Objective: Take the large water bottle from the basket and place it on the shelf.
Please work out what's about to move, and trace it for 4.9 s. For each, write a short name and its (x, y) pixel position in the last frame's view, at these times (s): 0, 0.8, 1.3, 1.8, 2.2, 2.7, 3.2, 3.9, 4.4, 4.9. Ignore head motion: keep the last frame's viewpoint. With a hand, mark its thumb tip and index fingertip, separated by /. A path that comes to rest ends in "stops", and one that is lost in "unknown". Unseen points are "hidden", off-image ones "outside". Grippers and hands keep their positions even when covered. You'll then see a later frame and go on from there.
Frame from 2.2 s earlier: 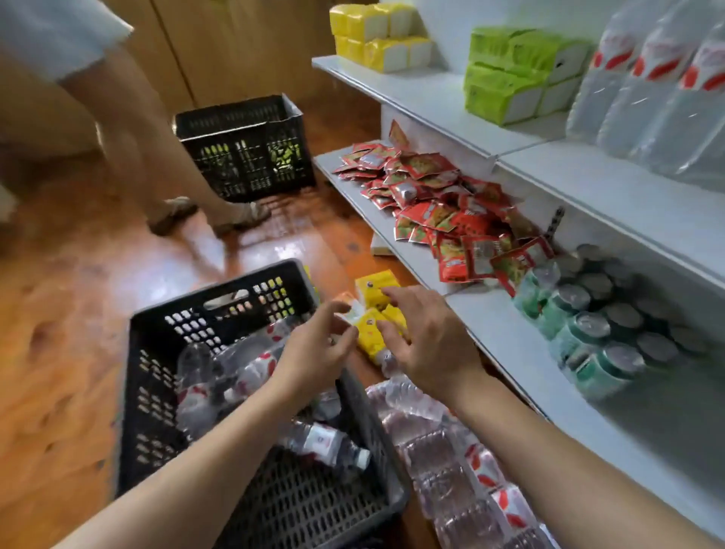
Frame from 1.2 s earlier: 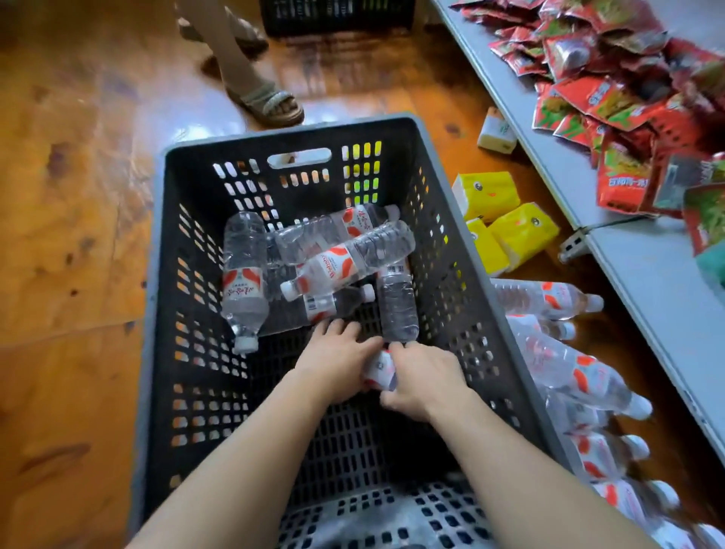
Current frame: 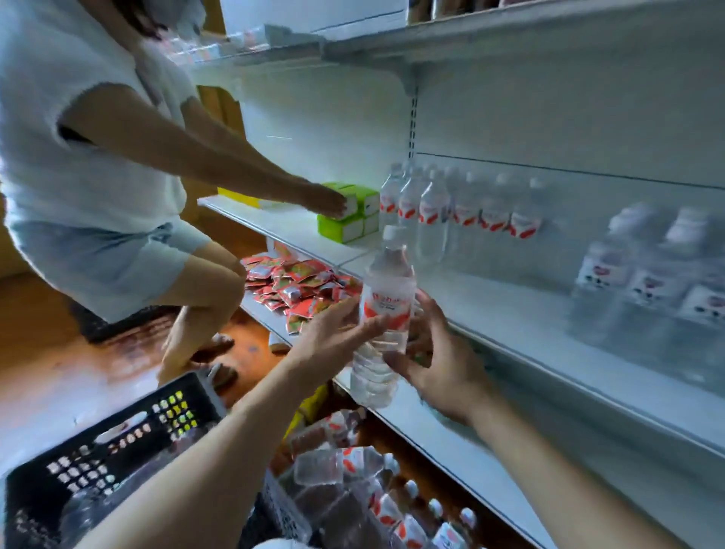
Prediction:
clear water bottle with red-and-white label: (384, 319) (457, 252) (457, 221) stops
clear water bottle with red-and-white label: (168, 476) (168, 476) (168, 476) (168, 476) (168, 476) (168, 476) (175, 467) (167, 488) (158, 439) (300, 330)
left hand: (393, 317)/(390, 308) (437, 267)/(444, 242) (437, 260)/(434, 234) (433, 262)/(436, 236) (413, 272)/(410, 253) (251, 405)/(245, 392) (177, 493)/(172, 483) (177, 501)/(165, 474) (150, 404)/(138, 405) (308, 315)/(293, 279)
right hand: (378, 355)/(404, 290) (443, 277)/(482, 236) (443, 250)/(476, 220) (445, 246)/(475, 225) (423, 278)/(437, 257) (266, 409)/(266, 389) (211, 491)/(226, 457) (195, 491)/(177, 461) (145, 455)/(185, 431) (303, 368)/(325, 306)

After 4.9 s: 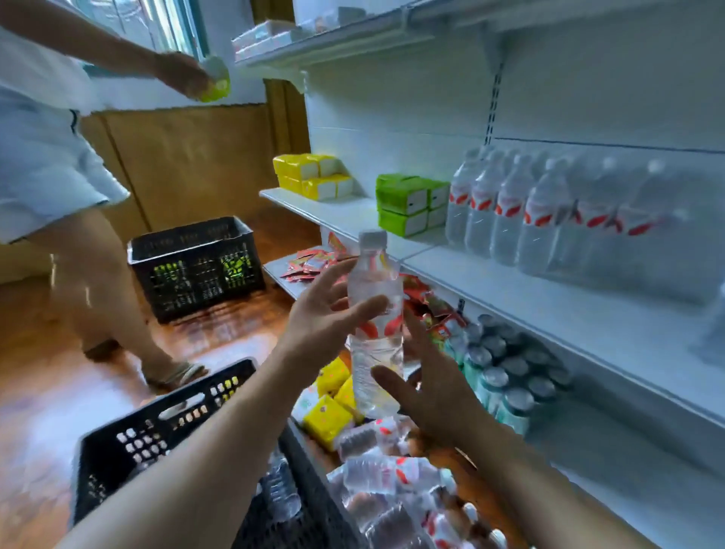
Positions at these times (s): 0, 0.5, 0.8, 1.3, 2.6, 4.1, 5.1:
clear water bottle with red-and-white label: (376, 325) (608, 256) (595, 246) (580, 224) stops
clear water bottle with red-and-white label: hidden hidden hidden hidden hidden (223, 534) (308, 417)
left hand: (382, 308)/(364, 268) (590, 264)/(577, 235) (567, 266)/(575, 234) (544, 264)/(543, 235) (408, 340)/(402, 323) outside/(209, 524) (327, 389)/(326, 384)
right hand: (372, 368)/(399, 300) (571, 293)/(631, 242) (564, 280)/(624, 236) (557, 265)/(606, 233) (429, 338)/(431, 323) (235, 548)/(239, 517) (325, 367)/(323, 351)

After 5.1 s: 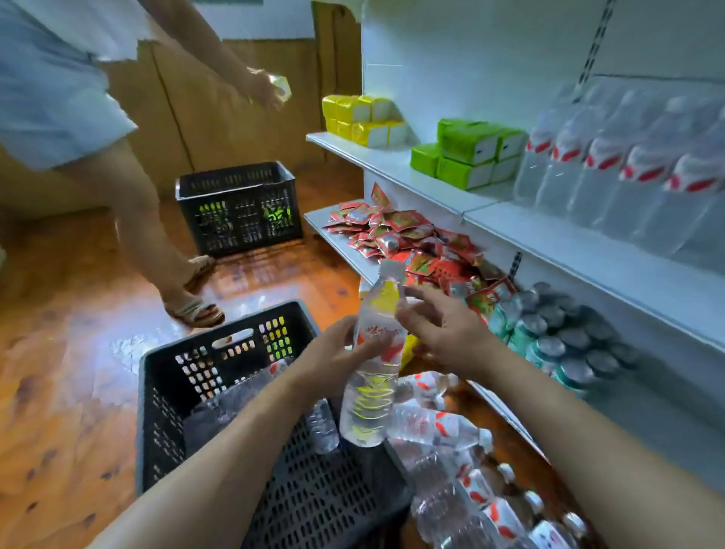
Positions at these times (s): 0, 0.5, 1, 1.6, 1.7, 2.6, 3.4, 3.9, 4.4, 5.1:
clear water bottle with red-and-white label: (375, 357) (652, 276) outside outside outside outside stops
clear water bottle with red-and-white label: (218, 462) (218, 462) (218, 462) (218, 462) (218, 462) (218, 462) (218, 462) (238, 491) (248, 508) (330, 415)
left hand: (394, 332)/(387, 328) (680, 232)/(655, 244) outside outside (722, 239)/(705, 189) (661, 240)/(662, 209) (321, 343)/(315, 328) (197, 441)/(187, 434) (214, 459)/(217, 459) (314, 443)/(312, 384)
right hand: (393, 309)/(392, 293) (616, 325)/(670, 243) (700, 274)/outside (694, 262)/outside (694, 259)/outside (696, 262)/outside (341, 369)/(342, 342) (221, 479)/(241, 442) (207, 476)/(224, 475) (310, 430)/(304, 385)

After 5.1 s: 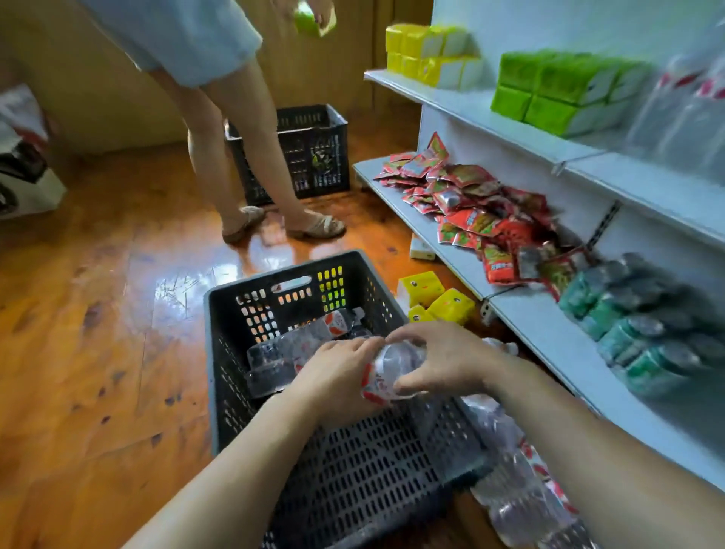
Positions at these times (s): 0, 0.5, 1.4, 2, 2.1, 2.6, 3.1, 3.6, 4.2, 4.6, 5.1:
clear water bottle with red-and-white label: (387, 371) outside outside (659, 76) (658, 76) (671, 74) (662, 79) stops
left hand: (394, 398)/(387, 337) (710, 323)/(618, 261) outside (628, 125)/(635, 79) (620, 128)/(635, 76) (613, 135)/(629, 102) (618, 133)/(631, 98) (606, 147)/(609, 121) (390, 281)/(390, 270) (336, 366)/(337, 363) (347, 363)/(364, 376)
right hand: (395, 385)/(383, 338) outside (680, 151)/outside (614, 143)/(679, 96) (613, 138)/(678, 96) (627, 135)/(688, 104) (627, 136)/(683, 111) (612, 154)/(648, 131) (423, 269)/(425, 252) (359, 373)/(379, 348) (355, 394)/(375, 387)

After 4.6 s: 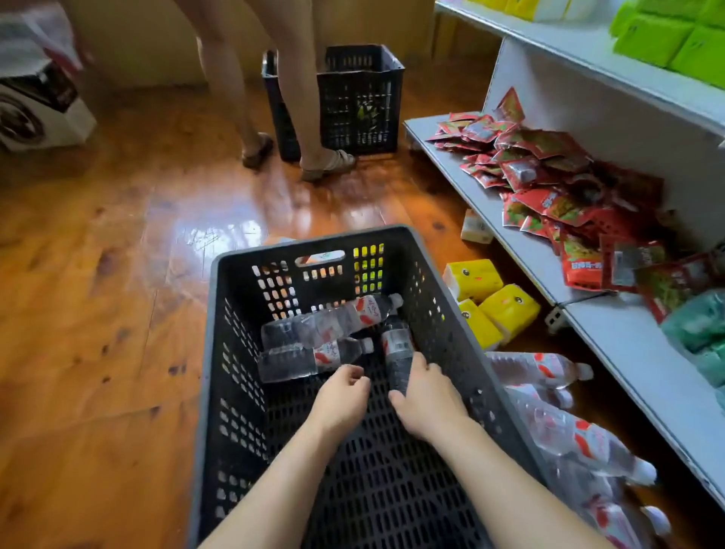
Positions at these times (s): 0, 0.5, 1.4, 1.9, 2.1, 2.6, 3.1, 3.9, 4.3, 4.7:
clear water bottle with red-and-white label: (398, 353) (396, 358) (631, 278) hidden outside outside outside outside stops
left hand: (363, 372)/(364, 366) (375, 363)/(393, 381) (720, 322)/(616, 256) unknown
right hand: (390, 386)/(418, 355) (380, 402)/(404, 395) (602, 414)/(619, 337) outside outside outside outside outside outside (494, 383)/(490, 346)

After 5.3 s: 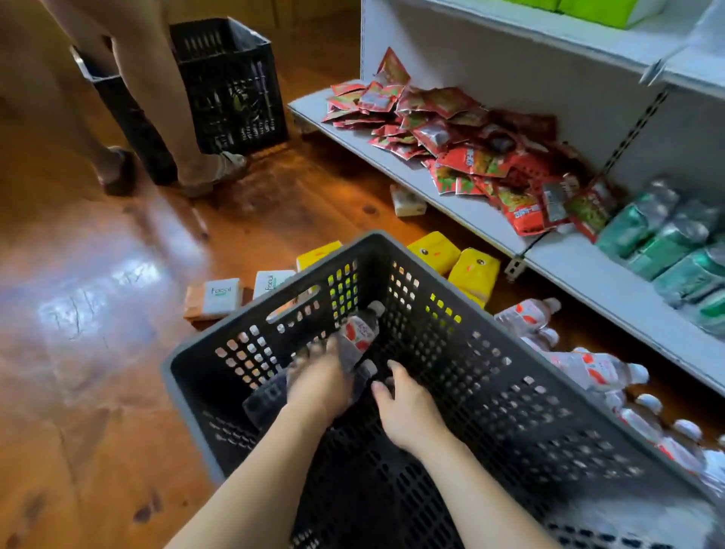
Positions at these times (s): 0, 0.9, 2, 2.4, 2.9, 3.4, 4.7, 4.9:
clear water bottle with red-and-white label: (334, 353) (539, 207) outside outside outside outside hidden hidden
clear water bottle with red-and-white label: (349, 385) (349, 385) hidden hidden hidden hidden (339, 431) (355, 426)
left hand: (354, 374)/(330, 336) (548, 289)/(491, 229) outside outside outside outside (353, 435)/(329, 415) (371, 435)/(349, 413)
right hand: (375, 378)/(389, 357) (507, 246)/(581, 170) outside outside outside outside (362, 437)/(366, 391) (366, 419)/(374, 405)

